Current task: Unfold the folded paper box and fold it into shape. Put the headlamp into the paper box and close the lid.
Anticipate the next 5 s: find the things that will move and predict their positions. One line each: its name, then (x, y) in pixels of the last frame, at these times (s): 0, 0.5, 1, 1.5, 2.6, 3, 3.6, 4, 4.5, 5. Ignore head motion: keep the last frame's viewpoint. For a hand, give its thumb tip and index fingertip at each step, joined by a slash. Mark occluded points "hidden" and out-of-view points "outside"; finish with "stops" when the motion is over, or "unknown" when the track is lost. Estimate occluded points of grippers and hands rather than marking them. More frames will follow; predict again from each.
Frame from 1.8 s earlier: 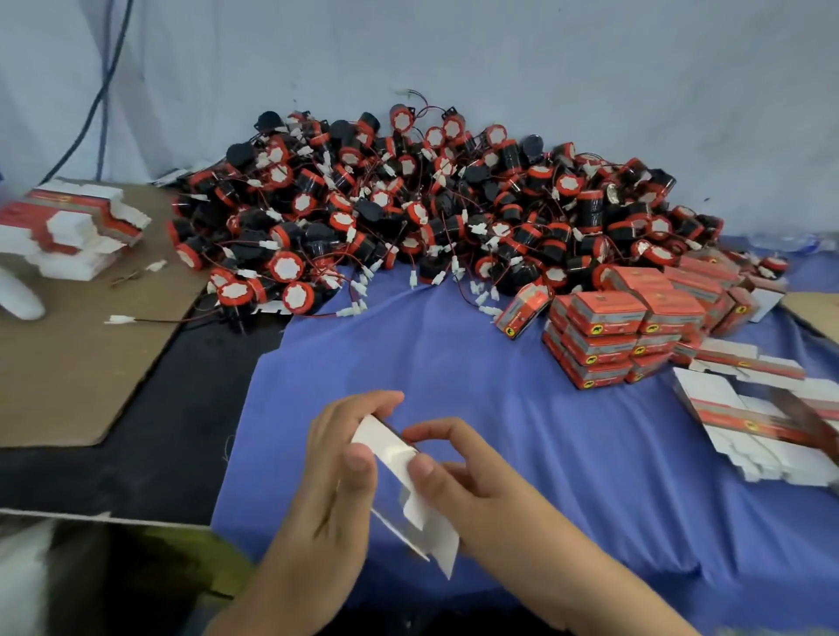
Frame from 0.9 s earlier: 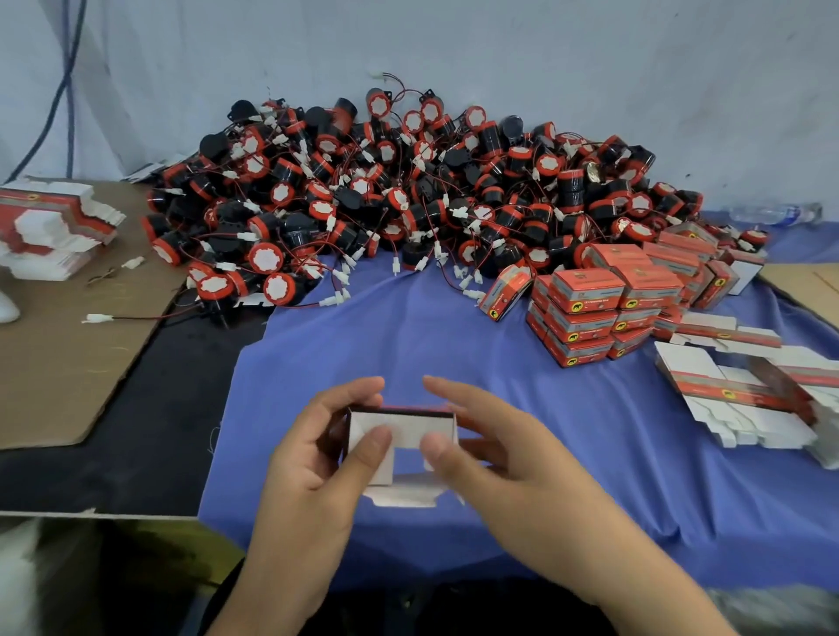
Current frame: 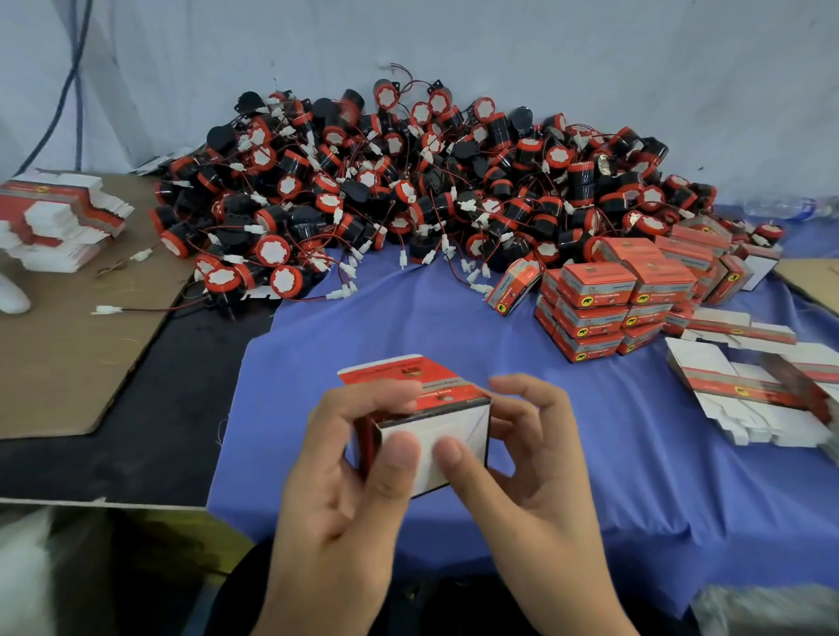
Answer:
red and white paper box: (419, 420) (425, 417) (439, 422) (418, 376) hidden hidden (419, 405) (419, 405) (412, 399) (413, 393)
red and black headlamp: hidden hidden hidden hidden (422, 244) (425, 224) (410, 240) (413, 364) (414, 394) (419, 397)
left hand: (414, 430)/(414, 391) (412, 437)/(403, 405) (469, 471)/(428, 383) (400, 399)/(388, 364) (408, 259)/(405, 236) (420, 245)/(425, 209) (429, 251)/(406, 223) (427, 388)/(411, 349) (401, 441)/(400, 419) (405, 457)/(399, 419)
right hand: (442, 448)/(475, 401) (428, 433)/(489, 377) (401, 497)/(455, 359) (435, 396)/(439, 371) (421, 255)/(438, 231) (423, 237)/(428, 209) (482, 212)/(468, 211) (439, 332)/(450, 355) (430, 370)/(437, 373) (454, 346)/(453, 304)

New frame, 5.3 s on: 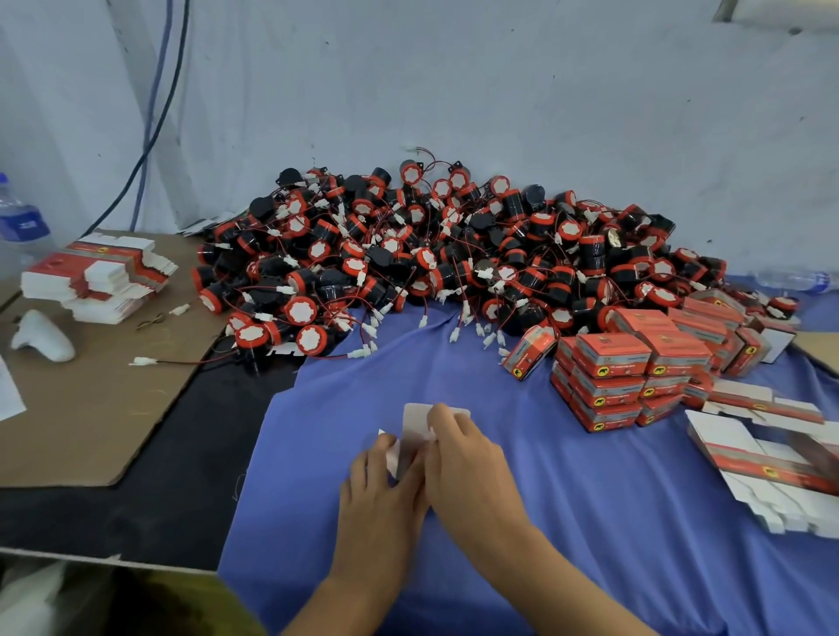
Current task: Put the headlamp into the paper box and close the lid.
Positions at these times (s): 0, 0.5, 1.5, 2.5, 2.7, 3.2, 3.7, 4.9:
red and white paper box: (418, 452) (422, 441) (431, 460) (430, 476) (426, 474) (431, 473) (434, 468) (438, 469)
left hand: (433, 481)/(428, 433) (420, 483)/(416, 456) (415, 492)/(420, 454) (414, 490)/(420, 454) (423, 493)/(419, 447) (419, 480)/(429, 445) (423, 483)/(429, 450) (417, 496)/(427, 462)
right hand: (440, 442)/(433, 438) (403, 437)/(409, 438) (448, 441)/(436, 437) (452, 496)/(443, 458) (442, 493)/(443, 449) (451, 484)/(438, 447) (462, 484)/(449, 452) (465, 488)/(456, 473)

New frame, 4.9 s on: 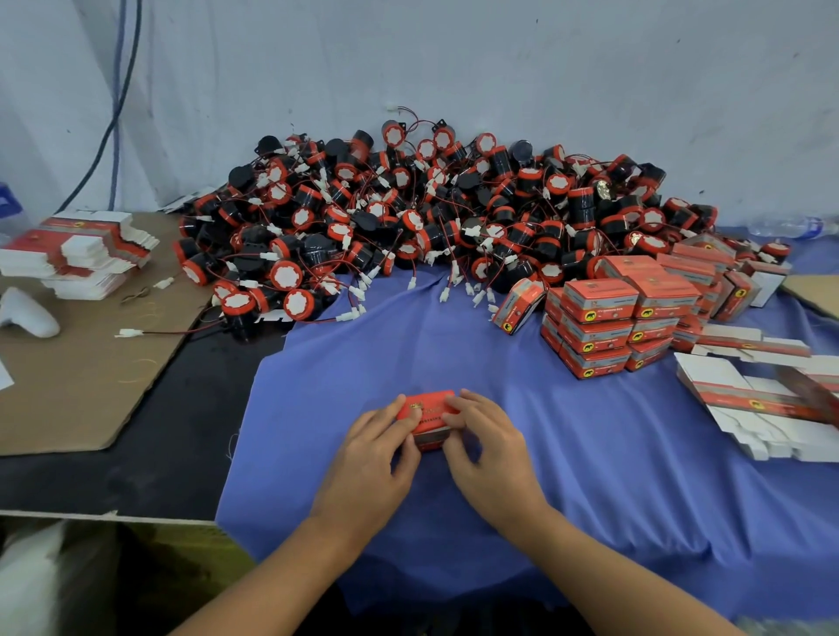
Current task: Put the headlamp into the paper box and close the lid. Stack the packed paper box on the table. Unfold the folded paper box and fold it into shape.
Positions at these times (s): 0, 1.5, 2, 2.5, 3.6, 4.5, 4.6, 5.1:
red and white paper box: (429, 418) (528, 328) stops
red and white paper box: (758, 405) (758, 405) (758, 405) (728, 398) (423, 435) (405, 484) (397, 488) (409, 455)
left hand: (409, 443)/(417, 411) (513, 344)/(523, 336) (675, 369)/(690, 350) (700, 404)/(701, 398) (412, 482)/(387, 362) (392, 466)/(387, 401) (383, 468)/(375, 408) (387, 454)/(375, 407)
right hand: (455, 432)/(446, 419) (513, 368)/(533, 329) (684, 383)/(687, 354) (740, 407)/(734, 375) (450, 369)/(420, 394) (421, 474)/(403, 443) (417, 468)/(409, 440) (438, 475)/(468, 422)

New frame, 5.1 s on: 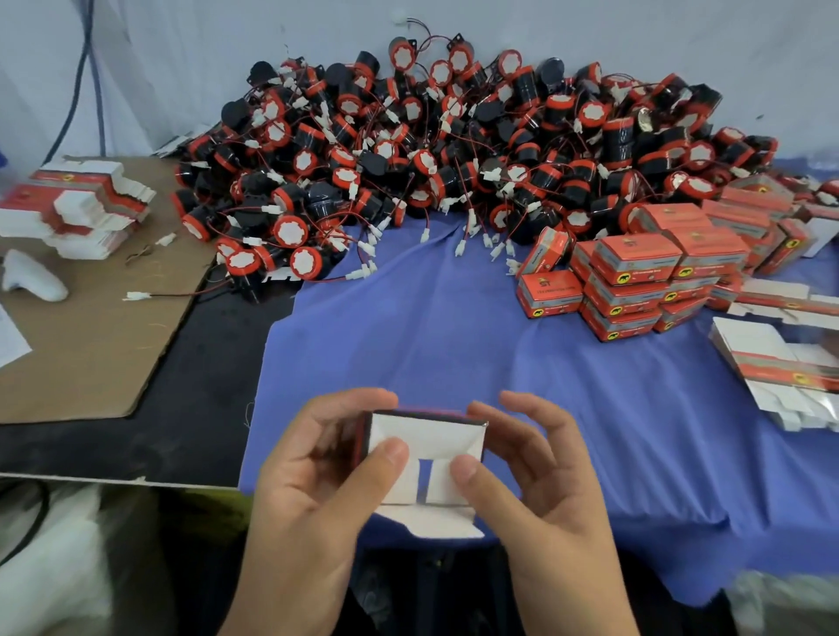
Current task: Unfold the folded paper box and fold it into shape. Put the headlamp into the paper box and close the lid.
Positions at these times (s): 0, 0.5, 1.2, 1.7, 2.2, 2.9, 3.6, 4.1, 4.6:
red and white paper box: (425, 462) (473, 420) (488, 387) (521, 385) (485, 335) (453, 369) hidden hidden (448, 350)
red and black headlamp: hidden hidden hidden hidden hidden hidden (444, 175) (426, 167) (416, 174)
left hand: (402, 460)/(387, 405) (447, 402)/(433, 367) (470, 386)/(448, 344) (546, 447)/(491, 351) (486, 379)/(450, 317) (438, 408)/(424, 367) (439, 182)/(433, 181) (441, 157)/(425, 153) (426, 198)/(432, 141)
right hand: (455, 478)/(488, 421) (493, 440)/(518, 396) (501, 402)/(547, 360) (496, 390)/(578, 317) (500, 351)/(509, 323) (522, 366)/(487, 373) (439, 182)/(454, 164) (445, 181)/(447, 161) (469, 128)/(457, 130)

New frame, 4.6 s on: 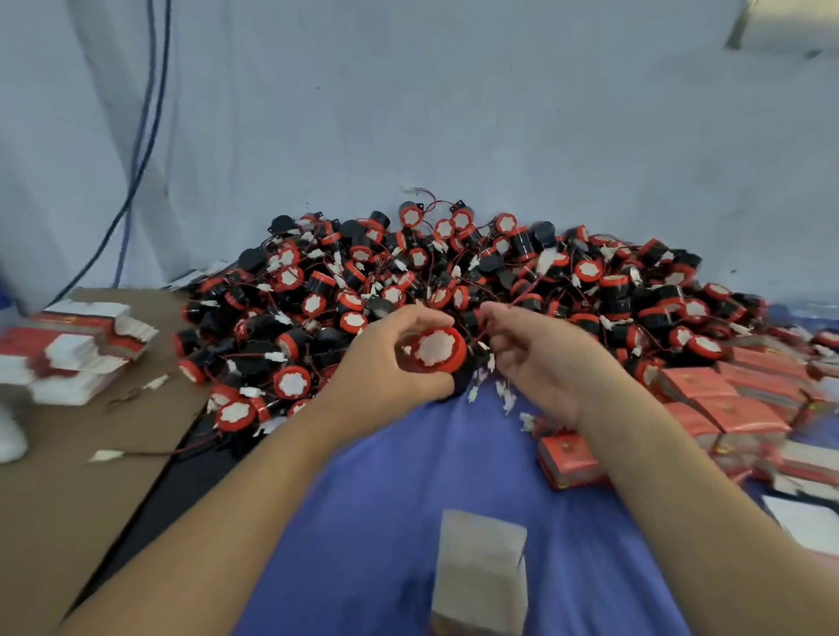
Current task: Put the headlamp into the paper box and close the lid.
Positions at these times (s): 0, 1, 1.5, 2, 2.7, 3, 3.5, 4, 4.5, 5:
red and white paper box: (480, 581) (480, 593) (477, 572) (473, 543) (468, 552) (466, 554) (458, 552) (470, 571) (473, 613) (473, 611)
red and black headlamp: (437, 350) (469, 578) (475, 581) hidden hidden hidden hidden (473, 578) hidden hidden
left hand: (449, 381)/(456, 325) (474, 634)/(507, 611) outside/(496, 624) (450, 594)/(457, 562) outside/(450, 553) outside/(447, 547) outside/(481, 621) outside/(496, 600) (444, 613)/(435, 563) (449, 615)/(463, 579)
right hand: (490, 309)/(478, 308) (504, 547)/(514, 576) (515, 529)/(524, 546) (440, 569)/(451, 589) (427, 581)/(453, 596) (435, 588)/(446, 588) (453, 580)/(463, 590) (529, 566)/(542, 542) (504, 609)/(489, 577) (495, 634)/(486, 571)

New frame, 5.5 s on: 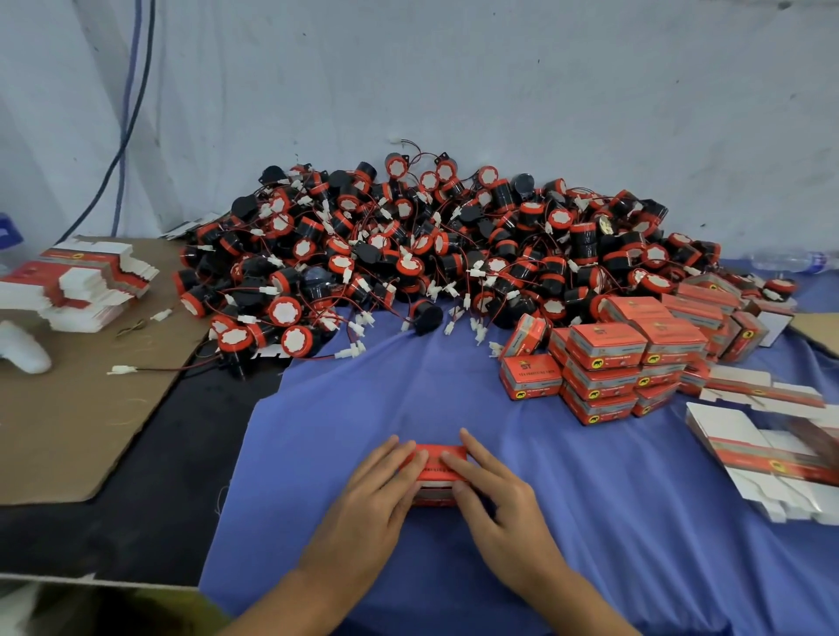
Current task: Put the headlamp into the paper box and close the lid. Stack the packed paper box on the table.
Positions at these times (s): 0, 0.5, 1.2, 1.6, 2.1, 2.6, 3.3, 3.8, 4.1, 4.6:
red and white paper box: (435, 473) (433, 473) (510, 349) (538, 345) (536, 353) stops
red and white paper box: (768, 462) (768, 462) (768, 462) (768, 462) (768, 462) (742, 443) (536, 417) (412, 484) (403, 508) (417, 530)
left hand: (415, 482)/(423, 453) (377, 526)/(418, 474) (495, 368)/(504, 345) (518, 363)/(521, 340) (669, 420)/(687, 404) (729, 467)/(721, 473) (552, 515)/(499, 399) (417, 568)/(409, 417) (378, 480)/(408, 409) (425, 525)/(423, 427)
right hand: (457, 484)/(440, 451) (471, 529)/(449, 472) (488, 417)/(509, 363) (512, 381)/(538, 343) (707, 446)/(706, 408) (764, 475)/(764, 451) (564, 405)/(551, 394) (448, 445)/(427, 432) (420, 488)/(415, 463) (436, 498)/(429, 475)

